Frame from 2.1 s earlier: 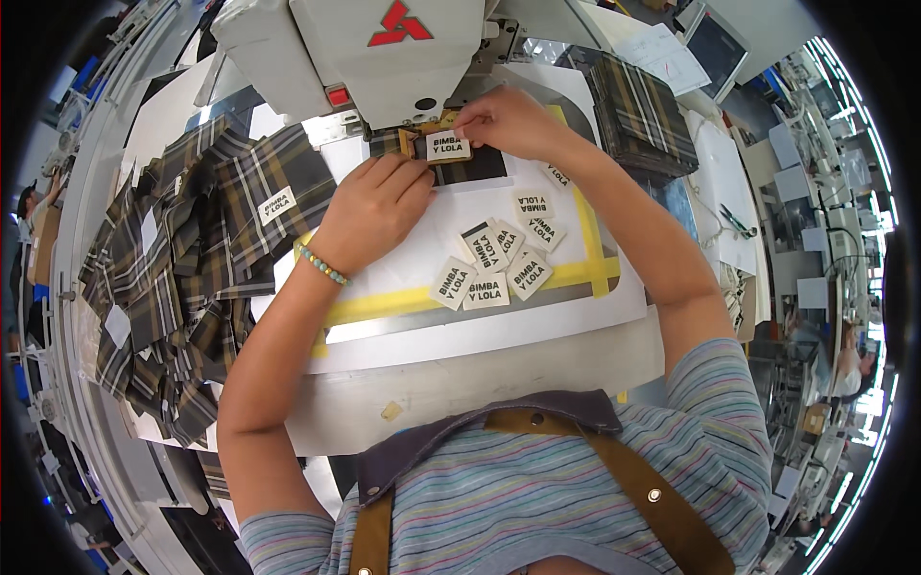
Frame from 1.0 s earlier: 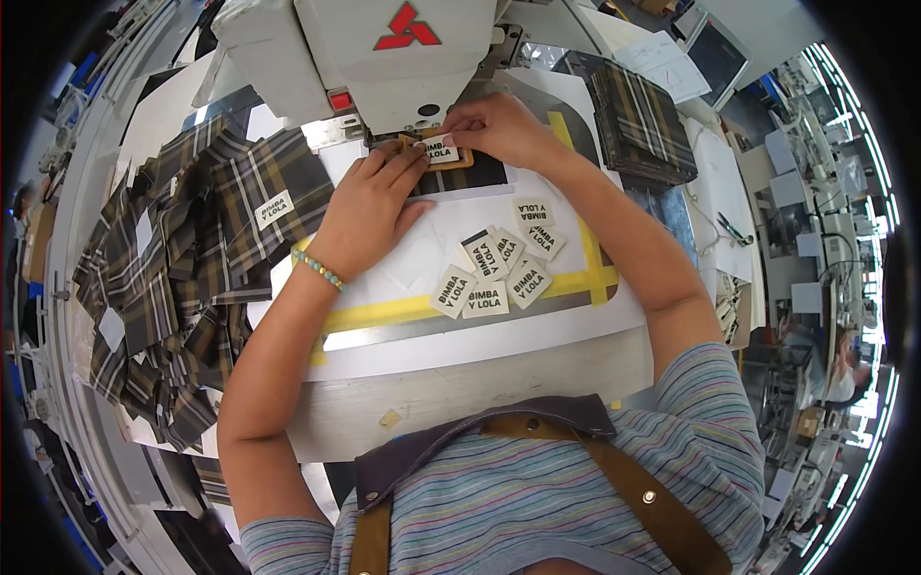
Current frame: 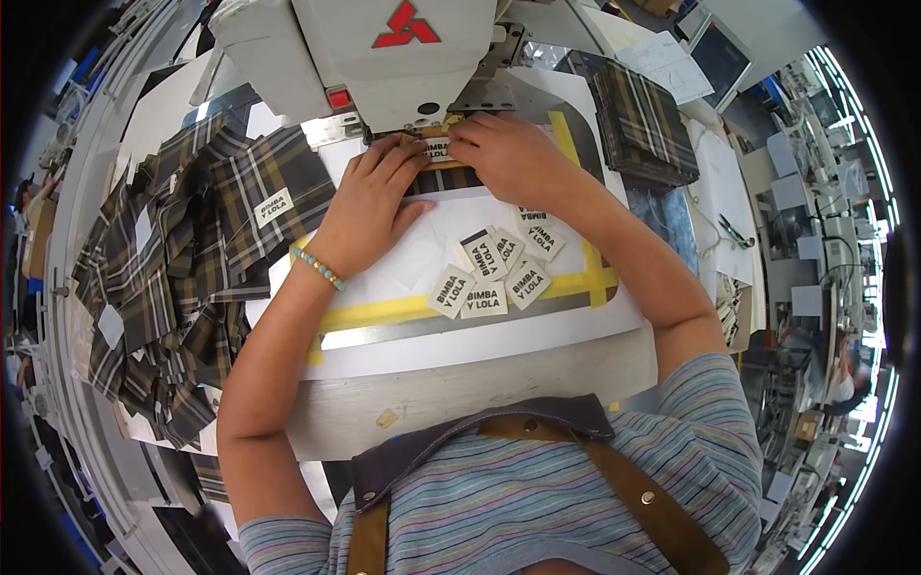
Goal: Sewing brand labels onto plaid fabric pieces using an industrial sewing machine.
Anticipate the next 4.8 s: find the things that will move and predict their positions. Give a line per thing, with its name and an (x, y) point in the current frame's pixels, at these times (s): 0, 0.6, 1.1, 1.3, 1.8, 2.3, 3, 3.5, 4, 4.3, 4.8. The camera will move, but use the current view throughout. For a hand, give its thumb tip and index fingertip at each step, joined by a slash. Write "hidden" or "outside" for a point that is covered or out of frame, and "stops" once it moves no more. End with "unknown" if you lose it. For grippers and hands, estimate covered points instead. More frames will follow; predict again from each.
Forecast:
left hand: (426, 204)/(426, 159) (397, 190)/(396, 163) (397, 198)/(394, 166) (396, 201)/(394, 167) (384, 192)/(394, 161) (361, 197)/(373, 166) (395, 202)/(417, 169) (393, 191)/(407, 158) (390, 192)/(409, 159) (390, 182)/(408, 152) (359, 163)/(363, 141)
right hand: (479, 164)/(458, 154) (466, 167)/(433, 159) (462, 170)/(428, 162) (462, 171)/(431, 162) (460, 163)/(426, 154) (470, 136)/(440, 131) (459, 170)/(428, 158) (518, 154)/(496, 136) (518, 146)/(503, 136) (515, 145)/(502, 136) (495, 160)/(479, 134)

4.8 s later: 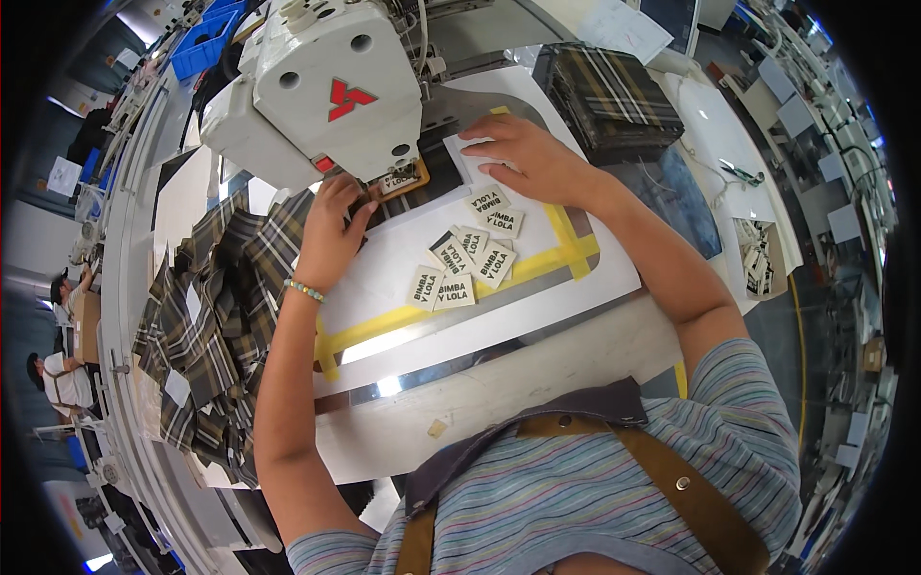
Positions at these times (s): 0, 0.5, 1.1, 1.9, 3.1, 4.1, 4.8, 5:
plaid fabric piece: (404, 187) (404, 187) (419, 195) (396, 212) (308, 228) stops
white Bimba y Lola label: (399, 178) (399, 178) (399, 178) (395, 214) hidden (307, 242) stops
left hand: (370, 208)/(369, 188) (367, 224)/(359, 200) (392, 210)/(379, 198) (364, 247)/(354, 247) (341, 260)/(330, 231) (409, 273)/(396, 257) (454, 241)/(450, 210) (456, 247)/(448, 206)
right hand: (487, 174)/(466, 154) (464, 197)/(446, 171) (480, 203)/(477, 172) (492, 213)/(489, 205) (435, 261)/(428, 250) (428, 262)/(419, 239) (475, 167)/(476, 164) (469, 167)/(467, 159)

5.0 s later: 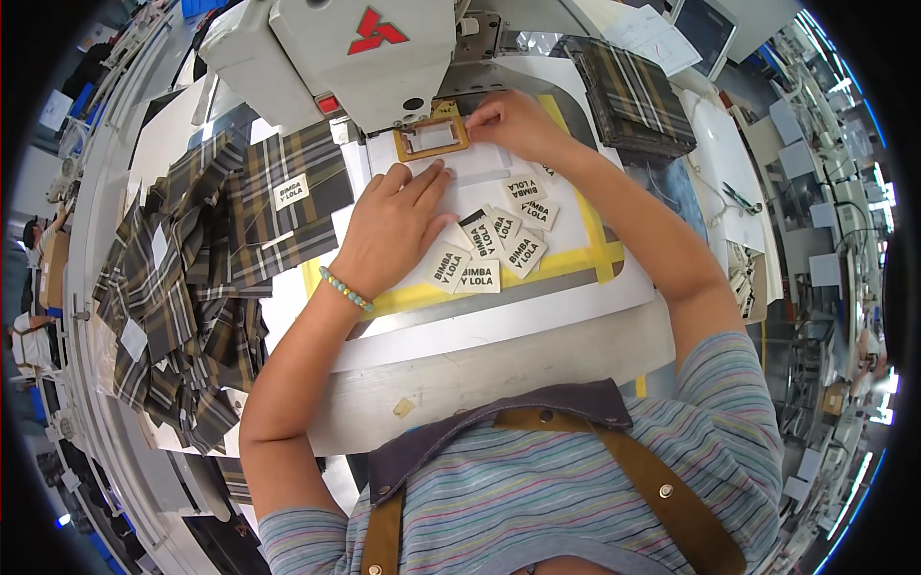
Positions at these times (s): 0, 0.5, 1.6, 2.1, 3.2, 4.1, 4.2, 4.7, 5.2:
plaid fabric piece: (639, 95) (639, 95) (639, 95) (630, 95) (530, 124) (509, 124) (506, 126) (431, 152) (427, 149)
left hand: (447, 218)/(446, 174) (430, 214)/(430, 173) (451, 220)/(431, 158) (445, 227)/(426, 170) (480, 183)/(491, 163) (468, 191)/(476, 179) (462, 193)/(471, 179) (363, 219)/(373, 194) (381, 236)/(387, 194)
right hand: (471, 139)/(470, 131) (481, 187)/(466, 160) (465, 193)/(457, 153) (630, 120)/(625, 102) (518, 184)/(515, 176) (561, 152)/(553, 138) (558, 152)/(549, 138) (523, 168)/(511, 150) (501, 201)/(494, 156)

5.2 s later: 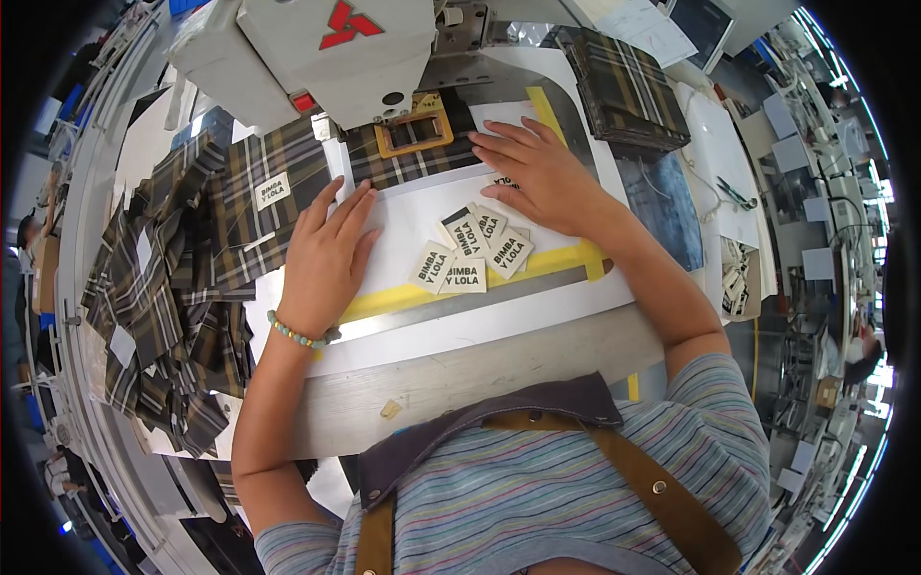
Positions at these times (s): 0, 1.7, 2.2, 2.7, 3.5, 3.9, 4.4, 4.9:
white Bimba y Lola label: (504, 181) (504, 181) (504, 181) (527, 182) (465, 178) (448, 203) (428, 147) (420, 138)
left hand: (365, 234)/(370, 191) (338, 224)/(345, 188) unknown
right hand: (488, 196)/(481, 150) (557, 132)/(548, 106) (534, 192)/(522, 169) (521, 168)/(514, 158) (480, 167)/(461, 135) (465, 176)/(456, 161) (441, 131)/(439, 130) (432, 122)/(429, 122)

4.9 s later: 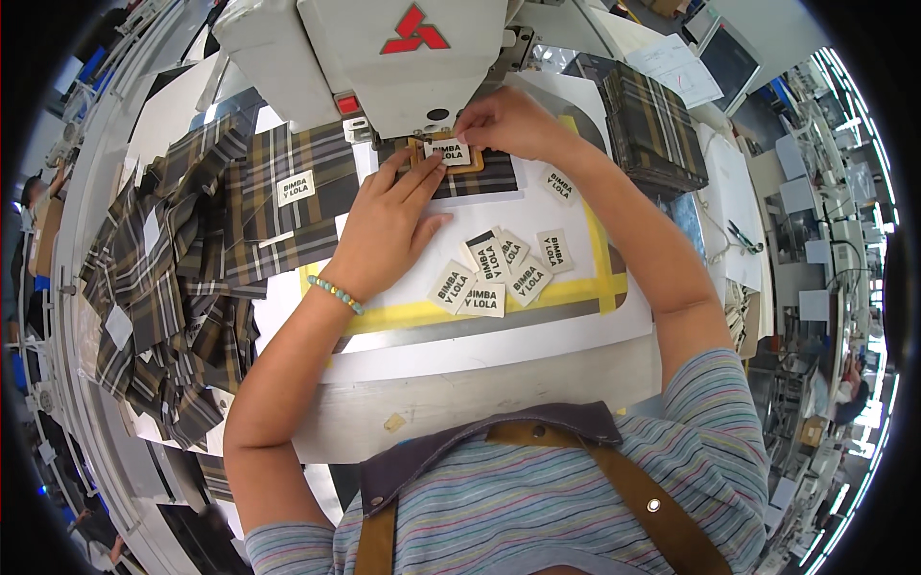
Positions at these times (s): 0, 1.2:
right hand: (461, 138)/(457, 137) (494, 172)/(465, 158)

